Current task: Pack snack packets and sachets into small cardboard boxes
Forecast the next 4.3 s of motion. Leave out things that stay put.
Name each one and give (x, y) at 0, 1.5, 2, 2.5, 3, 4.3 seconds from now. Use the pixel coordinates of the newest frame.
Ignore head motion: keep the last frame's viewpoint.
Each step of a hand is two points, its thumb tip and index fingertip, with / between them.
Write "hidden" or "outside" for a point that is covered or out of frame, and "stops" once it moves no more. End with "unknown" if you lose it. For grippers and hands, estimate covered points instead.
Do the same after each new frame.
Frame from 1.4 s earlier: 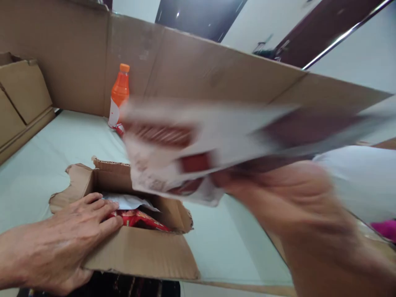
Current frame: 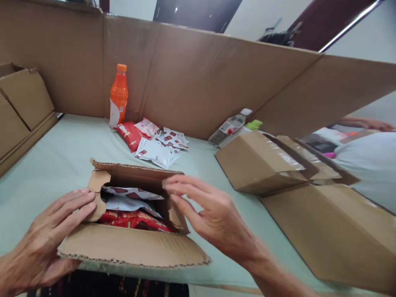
small taped cardboard box: (135, 214) (161, 210) (286, 226) (282, 208) stops
small cardboard box: (9, 125) (9, 125) (9, 125) (9, 125) (9, 125) (118, 180)
white Super Meal sachet: (155, 153) (155, 153) (155, 153) (155, 153) (146, 149) (151, 149)
left hand: (83, 254)/(98, 206) (160, 195)/(175, 188) (202, 214)/(210, 199) (125, 181)/(127, 173) (126, 187)/(129, 180) (82, 191)/(98, 195)
right hand: (174, 191)/(161, 188) (213, 254)/(208, 219) (334, 255)/(362, 249) (278, 227)/(288, 216) (156, 161)/(162, 155) (155, 162)/(158, 155)

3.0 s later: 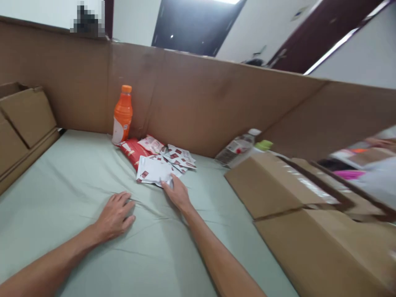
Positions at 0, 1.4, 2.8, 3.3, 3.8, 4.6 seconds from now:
small cardboard box: (9, 144) (128, 221) hidden (149, 232) outside (170, 291)
red snack bag: (132, 152) (132, 152) (135, 151) (141, 145) (127, 153) (167, 202)
white Super Meal sachet: (155, 171) (157, 171) (162, 180) stops
left hand: (133, 216)/(136, 206) (84, 247)/(105, 254) unknown
right hand: (165, 184)/(170, 176) (164, 185)/(167, 176) (132, 164)/(137, 152) (152, 148)/(152, 148) (209, 163)/(194, 146) (186, 227)/(180, 198)

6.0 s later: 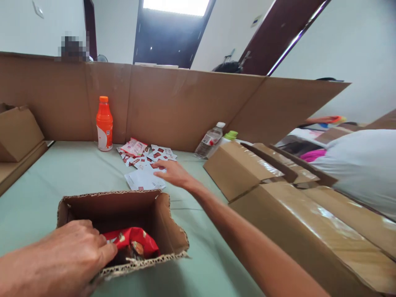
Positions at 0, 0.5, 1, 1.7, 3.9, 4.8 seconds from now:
white Super Meal sachet: (144, 180) (147, 188) (170, 170) (102, 206) (109, 221) (109, 221)
white Super Meal sachet: (144, 163) (144, 163) (144, 163) (144, 163) (204, 141) (109, 206)
right hand: (156, 172)/(152, 168) (153, 185)/(157, 176) (181, 171)/(180, 168) (126, 197)/(111, 203) (199, 162)/(192, 156) (132, 206)/(132, 208)

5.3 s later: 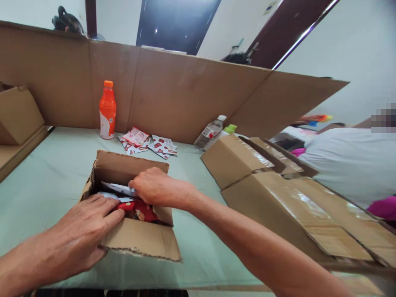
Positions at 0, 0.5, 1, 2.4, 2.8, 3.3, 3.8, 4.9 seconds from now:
small cardboard box: (131, 206) (130, 199) (135, 200) (202, 173) (209, 155) stops
small open cardboard box: (19, 114) (19, 114) (19, 114) (19, 114) (19, 114) (19, 114) (19, 114) (6, 122)
white Super Meal sachet: (119, 189) (130, 189) (130, 189) hidden hidden hidden hidden hidden
white Super Meal sachet: (163, 146) (163, 146) (163, 146) (163, 146) (163, 146) (163, 146) (163, 138) (135, 154)
left hand: (99, 237)/(124, 224) (94, 204)/(100, 183) (100, 196)/(103, 178) (136, 196)/(141, 181) (134, 201)/(139, 190) (135, 203)/(140, 194) (137, 208)/(141, 197) (38, 121)/(31, 104)
right hand: (137, 189)/(136, 192) (164, 188)/(155, 186) (157, 176)/(149, 167) (219, 184)/(223, 173) (213, 161)/(223, 158) (168, 160)/(171, 149) (161, 144)/(164, 145) (137, 168)/(138, 163)

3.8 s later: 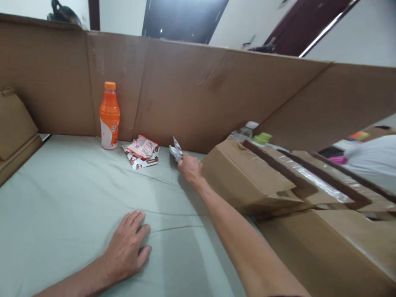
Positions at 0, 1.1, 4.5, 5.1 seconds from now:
small open cardboard box: (15, 122) outside (141, 247) (139, 241)
white Super Meal sachet: (176, 151) (145, 170) (122, 183) (122, 183)
small pink snack packet: (142, 147) (142, 147) (161, 144) (198, 209)
left hand: (145, 247)/(150, 230) (20, 133)/(11, 112) (78, 296)/(69, 219) (81, 292)/(71, 212)
right hand: (173, 157)/(176, 157) (143, 186)/(144, 178) (165, 136)/(170, 135) (198, 204)/(207, 215)

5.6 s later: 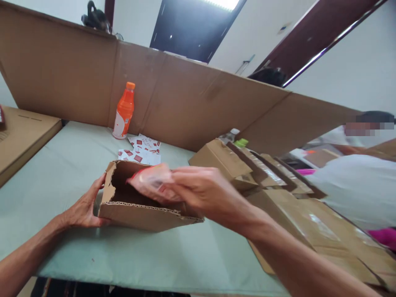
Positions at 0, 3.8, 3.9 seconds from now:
small open cardboard box: (145, 202) (153, 203) (157, 211)
white Super Meal sachet: (139, 156) (269, 151) (164, 186)
small pink snack packet: (153, 183) (155, 220) hidden
left hand: (111, 222)/(106, 172) (121, 219)/(134, 229) (124, 219)/(135, 226)
right hand: (167, 184)/(173, 199) (231, 164)/(231, 171) (179, 190)/(178, 204)

